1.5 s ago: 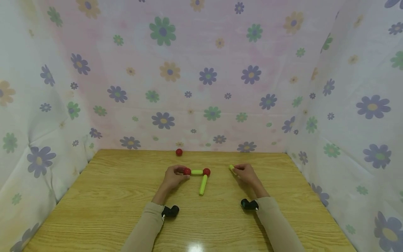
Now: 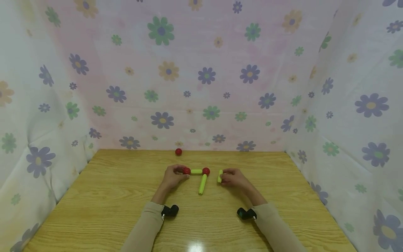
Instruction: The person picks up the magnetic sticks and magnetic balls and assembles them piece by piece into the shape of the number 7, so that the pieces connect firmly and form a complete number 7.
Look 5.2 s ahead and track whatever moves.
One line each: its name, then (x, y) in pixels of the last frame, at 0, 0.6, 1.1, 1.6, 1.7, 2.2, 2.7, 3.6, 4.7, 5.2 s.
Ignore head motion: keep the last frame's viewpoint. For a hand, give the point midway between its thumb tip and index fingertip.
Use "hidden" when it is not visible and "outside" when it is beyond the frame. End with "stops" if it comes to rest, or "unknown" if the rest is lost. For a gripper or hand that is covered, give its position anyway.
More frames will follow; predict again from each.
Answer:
short yellow magnetic stick: (220, 176) (213, 183) (207, 188) (203, 200) (203, 200) (201, 201) (200, 202) (202, 201) stops
right hand: (225, 175) (218, 182) (211, 188) (206, 202) (206, 203) (204, 202) (204, 203) (205, 202) (204, 199) (203, 199)

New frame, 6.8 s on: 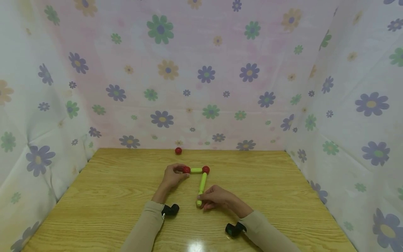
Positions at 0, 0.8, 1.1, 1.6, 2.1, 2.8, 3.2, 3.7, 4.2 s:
left hand: (191, 172) (191, 172) (191, 172) (191, 171) (191, 169) (184, 164) (183, 161) (180, 155) (182, 150)

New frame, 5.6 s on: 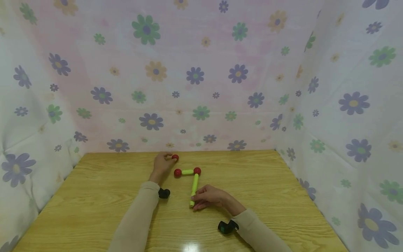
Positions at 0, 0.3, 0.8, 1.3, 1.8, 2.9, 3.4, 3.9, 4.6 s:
short yellow magnetic stick: (192, 201) (193, 200) (193, 201) (192, 201) (192, 200) (187, 189) stops
red magnetic ball: (175, 158) (178, 159) (173, 160) (163, 164) (166, 176) (175, 189) (180, 193) stops
assembly of yellow sticks and red balls: (195, 173) (195, 173) (195, 173) (195, 173) (196, 173) (193, 165) stops
left hand: (178, 157) (182, 157) (179, 160) (167, 165) (171, 177) (180, 191) (186, 196) (188, 196) (189, 197)
right hand: (195, 202) (195, 202) (195, 202) (195, 202) (195, 201) (190, 190) stops

